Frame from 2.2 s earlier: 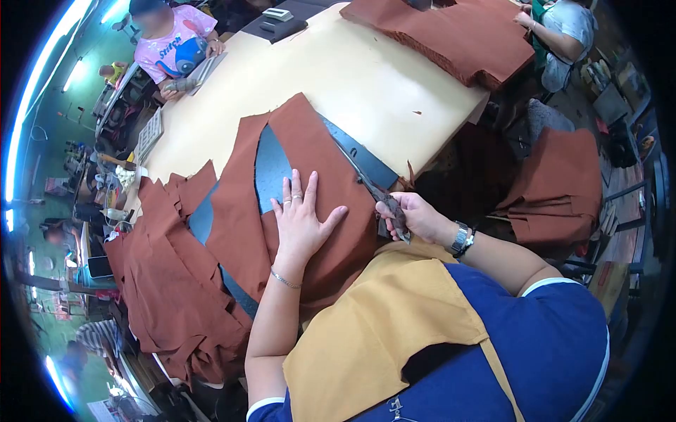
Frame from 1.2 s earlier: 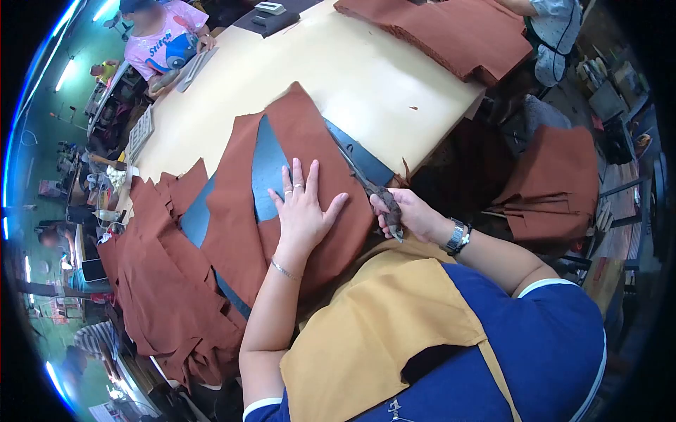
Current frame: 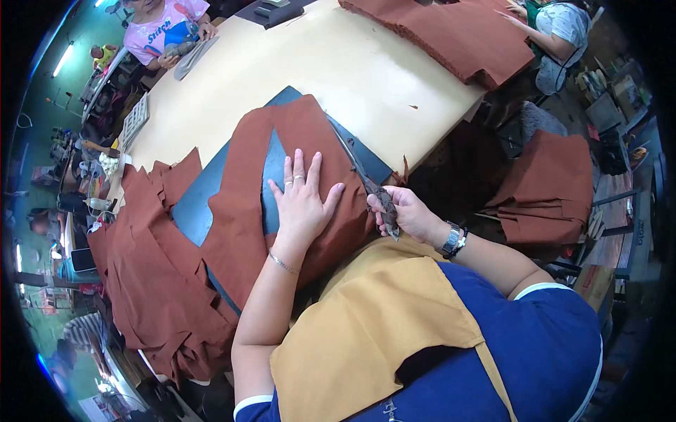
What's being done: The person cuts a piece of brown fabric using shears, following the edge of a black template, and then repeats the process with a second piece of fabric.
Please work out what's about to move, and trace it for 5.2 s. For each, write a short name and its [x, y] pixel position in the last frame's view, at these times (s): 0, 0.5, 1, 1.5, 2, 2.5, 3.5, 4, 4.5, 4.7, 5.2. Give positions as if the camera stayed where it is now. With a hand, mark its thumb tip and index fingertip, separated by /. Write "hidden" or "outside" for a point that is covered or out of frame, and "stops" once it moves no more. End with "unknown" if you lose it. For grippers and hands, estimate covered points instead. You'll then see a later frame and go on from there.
large metal shears: [372, 188] [375, 189] [377, 191] [374, 188] [373, 184] [370, 177] [397, 93] [408, 88] [411, 92] [408, 93] [405, 136]
brown fabric piece with straps: [290, 211] hidden hidden hidden [295, 222] [290, 221] [280, 194] [277, 191] [212, 208] [185, 219] [183, 218]
right hand: [371, 195]/[376, 210] [377, 193]/[379, 211] [378, 200]/[381, 214] [375, 195]/[376, 209] [373, 188]/[375, 205] [373, 182]/[374, 200] [399, 118]/[395, 121] [408, 103]/[401, 110] [409, 102]/[402, 110] [405, 104]/[400, 109] [418, 141]/[413, 159]

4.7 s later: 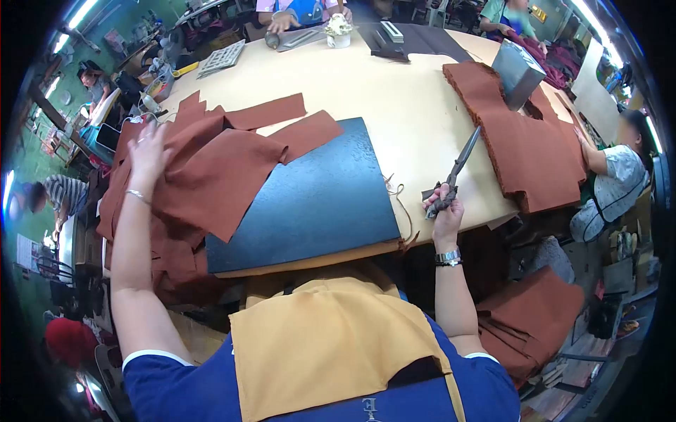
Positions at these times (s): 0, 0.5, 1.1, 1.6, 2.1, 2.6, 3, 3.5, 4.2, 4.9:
large metal shears: [451, 180] [427, 214] [380, 240] [383, 243] [381, 243] [380, 239] [379, 234] [378, 229] [451, 183] [444, 183]
brown fabric piece with straps: [217, 169] [216, 168] [222, 187] [221, 184] [221, 185] [222, 185] [221, 183] [213, 183] [276, 177] [271, 141]
left hand: [173, 149]/[171, 125] [320, 149]/[320, 138] [330, 197]/[333, 181] [331, 199]/[333, 181] [335, 205]/[336, 186] [335, 211]/[338, 190] [336, 217]/[339, 194] [337, 223]/[341, 201] [308, 218]/[297, 183] [262, 166]/[256, 141]
right hand: [444, 188]/[437, 189] [435, 224]/[423, 236] [391, 250]/[382, 266] [387, 260]/[384, 269] [384, 257]/[381, 265] [382, 253]/[379, 262] [381, 246]/[379, 256] [382, 240]/[379, 252] [448, 189]/[439, 193] [437, 193]/[432, 192]

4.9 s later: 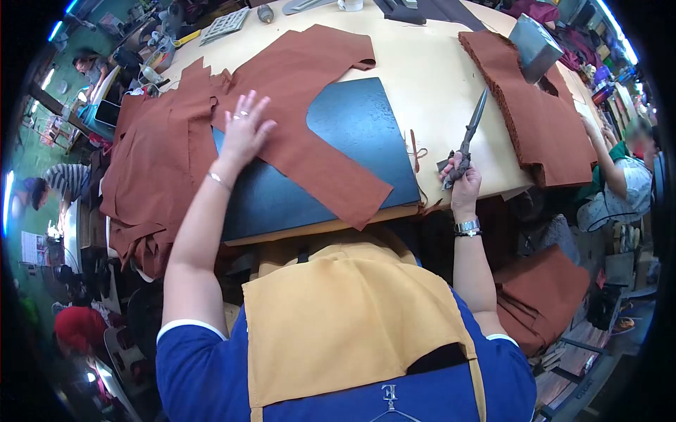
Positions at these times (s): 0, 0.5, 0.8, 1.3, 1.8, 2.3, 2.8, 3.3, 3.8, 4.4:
large metal shears: [465, 148] [436, 205] [433, 213] [430, 216] [428, 215] [425, 214] [420, 209] [413, 201] [399, 194] [390, 197]
brown fabric piece with straps: [283, 100] [277, 116] [279, 118] [284, 117] [283, 116] [283, 117] [283, 117] [283, 118] [285, 113] [296, 111]
left hand: [273, 126]/[266, 101] [343, 221]/[350, 197] [340, 214]/[347, 204] [340, 218]/[347, 208] [337, 207]/[319, 163] unknown
right hand: [457, 157]/[452, 157] [448, 223]/[451, 233] [457, 232]/[455, 241] [453, 235]/[454, 239] [448, 235]/[447, 239] [440, 231]/[441, 235] [431, 224]/[434, 230] [424, 216]/[425, 221] [415, 210]/[419, 216] [407, 214]/[410, 220]

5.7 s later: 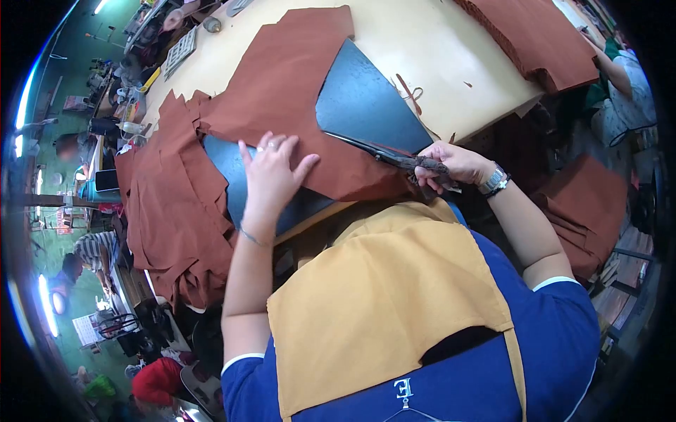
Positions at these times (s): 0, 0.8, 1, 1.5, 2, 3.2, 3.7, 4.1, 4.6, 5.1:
large metal shears: [393, 157] [383, 163] [385, 165] [390, 169] [381, 164] [384, 168] [383, 170] [383, 170] [380, 166] [377, 165]
brown fabric piece with straps: [277, 111] [276, 117] [276, 118] [276, 122] hidden hidden hidden [272, 151] hidden hidden
right hand: [414, 172]/[424, 182] [399, 174]/[409, 186] [402, 176]/[411, 189] [403, 178]/[413, 193] [394, 175]/[402, 191] [400, 176]/[405, 192] [396, 182]/[401, 194] [396, 182]/[400, 195] [390, 179]/[393, 193] [389, 174]/[393, 192]

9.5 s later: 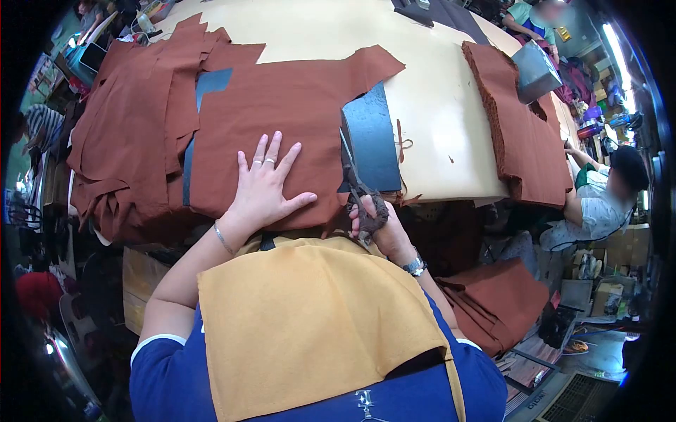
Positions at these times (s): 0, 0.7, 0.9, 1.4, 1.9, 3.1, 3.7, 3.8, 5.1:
large metal shears: [357, 188] [356, 188] [360, 194] [366, 196] [369, 196] [365, 190] stops
brown fabric piece with straps: hidden [272, 143] [269, 141] [280, 142] [286, 149] hidden [297, 166] [296, 167] hidden
right hand: [363, 199]/[355, 210] [357, 206]/[351, 213] [361, 214]/[356, 220] [369, 219]/[367, 229] [373, 216]/[367, 225] [372, 201]/[367, 221] stops

